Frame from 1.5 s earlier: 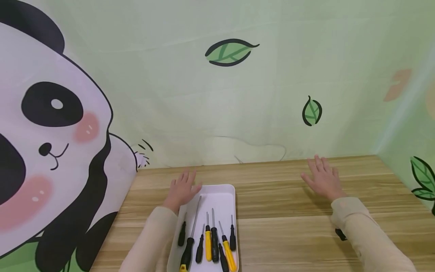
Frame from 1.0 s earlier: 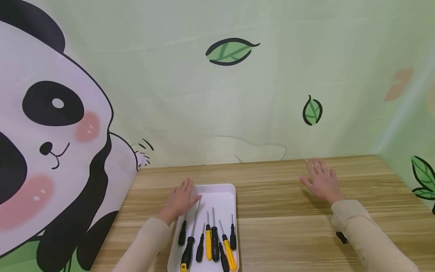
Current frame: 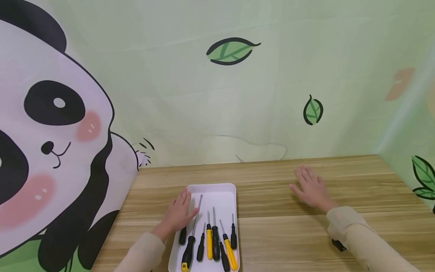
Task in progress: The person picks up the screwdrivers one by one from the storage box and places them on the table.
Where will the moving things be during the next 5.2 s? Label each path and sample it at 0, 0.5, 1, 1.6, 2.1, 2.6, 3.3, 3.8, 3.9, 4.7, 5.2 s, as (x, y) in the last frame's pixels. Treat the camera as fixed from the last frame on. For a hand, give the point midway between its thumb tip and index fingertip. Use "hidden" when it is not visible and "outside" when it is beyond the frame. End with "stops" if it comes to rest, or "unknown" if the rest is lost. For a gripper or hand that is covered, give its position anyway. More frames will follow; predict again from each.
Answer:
right hand: (284, 174) (278, 178) (267, 181) (255, 185) (248, 190) (241, 200) (231, 213) (228, 217) (227, 218) (224, 224) (225, 230)

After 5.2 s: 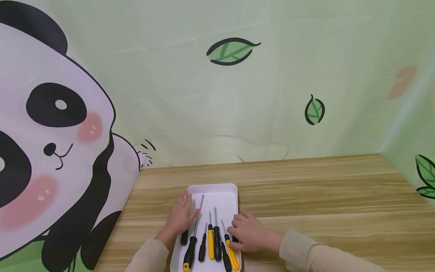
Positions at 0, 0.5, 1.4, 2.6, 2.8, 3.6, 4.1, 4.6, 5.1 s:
small black screwdriver: (235, 237) (233, 236) (231, 229) (228, 228) (227, 225) (235, 215) (241, 210) (249, 208) (254, 209)
right hand: (226, 230) (227, 229) (225, 226) (221, 221) (220, 218) (226, 206) (234, 201) (242, 199) (246, 198)

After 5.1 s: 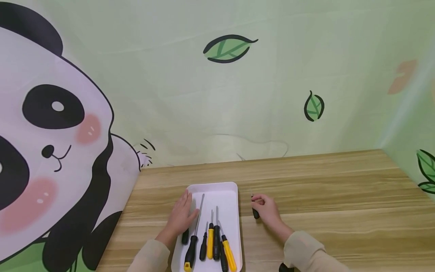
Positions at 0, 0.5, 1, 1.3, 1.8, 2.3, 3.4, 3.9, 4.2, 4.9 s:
right hand: (246, 197) (250, 197) (252, 198) (252, 198) (252, 200) (251, 200) (251, 197) (243, 200) (237, 204) (226, 217)

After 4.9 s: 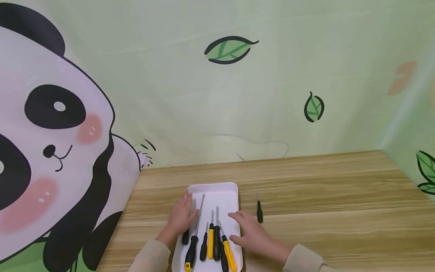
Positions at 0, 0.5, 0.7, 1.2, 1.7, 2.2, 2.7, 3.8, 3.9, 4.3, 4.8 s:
yellow screwdriver with black collar: (228, 250) (228, 250) (228, 250) (228, 250) (230, 248) (230, 248) (231, 247) (230, 245) (230, 244) (230, 239) (232, 228)
right hand: (226, 218) (220, 229) (219, 232) (219, 238) (222, 238) (223, 236) (224, 234) (223, 233) (223, 232) (224, 229) (225, 218)

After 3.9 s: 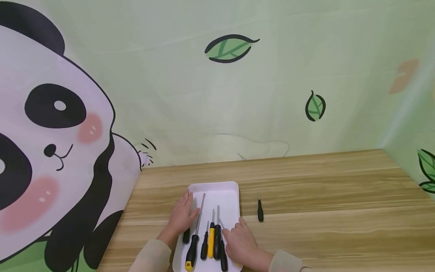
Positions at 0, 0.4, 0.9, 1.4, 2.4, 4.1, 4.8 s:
yellow screwdriver with black collar: (230, 243) (231, 238) (232, 227) (236, 215) (252, 203) (272, 204) (272, 205)
right hand: (224, 231) (225, 228) (226, 218) (232, 206) (245, 194) (264, 195) (266, 197)

